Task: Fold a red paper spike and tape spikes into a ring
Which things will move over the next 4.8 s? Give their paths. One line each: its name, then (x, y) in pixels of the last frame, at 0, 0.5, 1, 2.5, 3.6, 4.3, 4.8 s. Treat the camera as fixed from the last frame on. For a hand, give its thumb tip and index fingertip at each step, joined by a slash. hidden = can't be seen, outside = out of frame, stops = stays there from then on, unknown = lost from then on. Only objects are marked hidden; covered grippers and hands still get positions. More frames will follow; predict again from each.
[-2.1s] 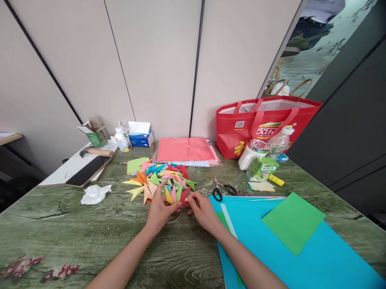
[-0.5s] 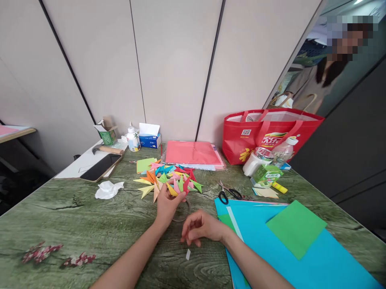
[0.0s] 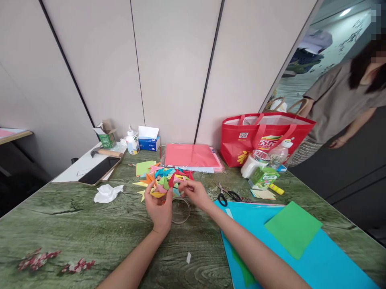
multicolored paper spike fan: (163, 185) (160, 186) (162, 185) (178, 188) (182, 188) stops
orange paper spike: (150, 178) hidden hidden (192, 194) (197, 192) (193, 192) (191, 192)
left hand: (172, 189)/(155, 181) (170, 189)/(151, 182) (172, 190)/(154, 181) (187, 194)/(177, 183) (190, 195)/(179, 184) stops

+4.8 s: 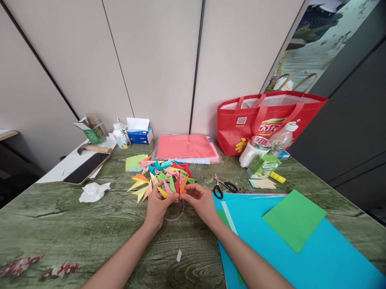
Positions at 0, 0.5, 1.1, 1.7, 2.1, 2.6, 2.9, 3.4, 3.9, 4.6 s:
multicolored paper spike fan: (171, 188) (171, 187) (169, 189) (170, 190) (170, 190) (170, 189) (170, 190) (170, 186) (172, 185) (170, 179)
right hand: (181, 195)/(184, 190) (181, 196)/(184, 190) (182, 197)/(183, 193) (180, 199)/(184, 195) (181, 201)/(186, 198) (181, 201)/(185, 197) (182, 196)/(184, 194) (180, 198)/(183, 192) (180, 195)/(184, 200) (176, 201)/(180, 193)

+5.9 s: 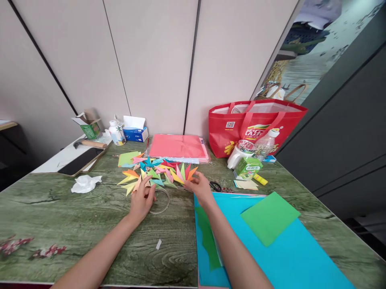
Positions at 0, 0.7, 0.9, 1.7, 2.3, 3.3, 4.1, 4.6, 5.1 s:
orange paper spike: (192, 173) (185, 181) stops
thin white tape roll: (159, 201) (166, 194) (164, 192) (168, 186) (169, 194) (160, 178) (163, 179) (162, 180) (165, 183)
black-handled scissors: (214, 186) (204, 181) (201, 179) (182, 181) (178, 184) (174, 201) (178, 200) (177, 201) (174, 206)
left hand: (155, 187)/(154, 175) (166, 204)/(172, 186) (165, 196)/(165, 176) (168, 195)/(164, 179) (167, 197)/(170, 188) (158, 190)/(155, 185) (160, 194)/(162, 191) (160, 194)/(157, 176) (157, 192)/(157, 191)
right hand: (184, 182)/(189, 173) (204, 181)/(201, 178) (208, 182)/(205, 182) (182, 177)/(183, 173) (181, 174)/(182, 171) (173, 198)/(162, 200) (180, 193)/(167, 198) (178, 198)/(168, 203) (173, 206)/(163, 207)

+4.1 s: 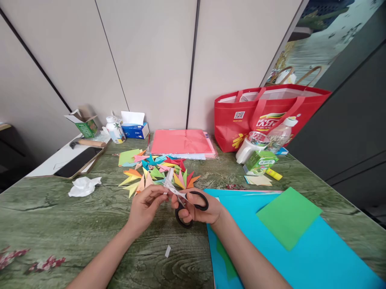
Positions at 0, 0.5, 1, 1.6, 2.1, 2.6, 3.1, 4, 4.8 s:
thin white tape roll: (168, 179) (167, 180) (170, 183) (172, 190) (161, 185) (162, 185) (167, 192) (162, 187) (172, 186)
black-handled scissors: (186, 203) (186, 204) (182, 209) (190, 196) (184, 199) (187, 199) (182, 202) (189, 207) (187, 210)
left hand: (166, 196)/(167, 193) (166, 196)/(162, 176) (163, 194)/(163, 193) (161, 200)/(168, 202) (165, 207)/(173, 206) (168, 209)/(174, 209) (171, 208)/(175, 208) (162, 188)/(158, 178) (167, 198)/(167, 201)
right hand: (190, 196)/(175, 201) (188, 202)/(176, 207) (183, 211)/(171, 212) (176, 197)/(182, 189) (175, 199)/(176, 195) (177, 200)/(174, 196) (178, 199)/(174, 199) (192, 206)/(170, 212) (190, 203)/(177, 221)

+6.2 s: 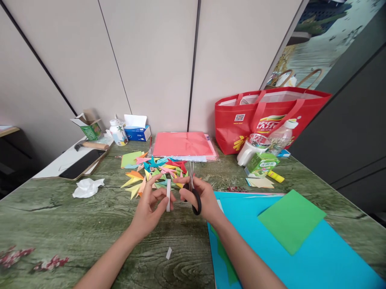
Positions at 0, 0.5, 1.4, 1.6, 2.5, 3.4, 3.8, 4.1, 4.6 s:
thin white tape roll: (168, 194) (172, 190) (166, 181) (167, 182) (175, 187) (165, 176) (172, 183) (169, 177) (176, 189)
black-handled scissors: (194, 192) (187, 198) (192, 208) (190, 215) (189, 214) (203, 188) (211, 187) (219, 185) (219, 185)
short strip of white tape: hidden hidden hidden hidden (169, 208) (168, 199) (159, 195) (163, 196) (202, 167)
left hand: (170, 197)/(163, 175) (166, 191)/(157, 171) (166, 190)/(154, 169) (166, 191)/(156, 169) (173, 203)/(158, 171) (167, 196)/(149, 167) (155, 189)/(158, 170) (160, 192)/(156, 170) (171, 199)/(160, 175)
right hand: (179, 191)/(177, 183) (173, 200)/(171, 194) (193, 215)/(177, 214) (189, 224)/(176, 228) (184, 224)/(180, 228) (198, 192)/(198, 179) (206, 181)/(203, 180) (166, 207)/(165, 202) (203, 169)/(205, 169)

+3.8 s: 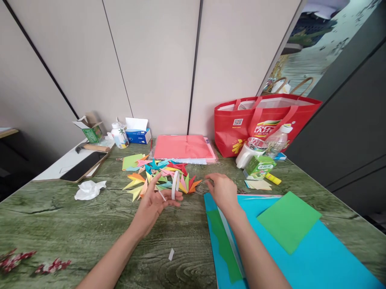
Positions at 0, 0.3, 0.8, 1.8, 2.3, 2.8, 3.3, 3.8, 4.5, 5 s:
multicolored paper spike fan: (186, 184) (186, 184) (186, 184) (178, 189) (178, 189) (169, 187) (164, 188) (163, 190) (164, 190) (167, 193)
orange paper spike: (195, 185) (195, 185) (195, 185) (187, 193) (186, 194) (179, 191) (177, 188) (176, 188) (176, 190) (177, 195)
thin white tape roll: (175, 185) (172, 178) (179, 191) (182, 217) stops
black-handled scissors: (212, 188) (221, 186) stops
short strip of white tape: (162, 196) (167, 197) (203, 169) (195, 178) (192, 179) (187, 182) (181, 188) (182, 187) (184, 191) (181, 196)
left hand: (160, 190)/(161, 172) (164, 193)/(158, 172) (174, 200)/(163, 176) (173, 197)/(156, 175) (173, 195)/(157, 177) (176, 194)/(154, 176) (173, 194)/(153, 176) (175, 196)/(154, 178) (176, 197)/(157, 181) (177, 201)/(161, 183)
right hand: (207, 182)/(204, 182) (171, 207)/(170, 202) (205, 171)/(206, 171) (196, 179)/(192, 190) (191, 180)/(190, 191) (188, 183)/(183, 188) (185, 188)/(176, 193) (183, 189)/(172, 197) (186, 190)/(187, 190) (184, 197)/(183, 198)

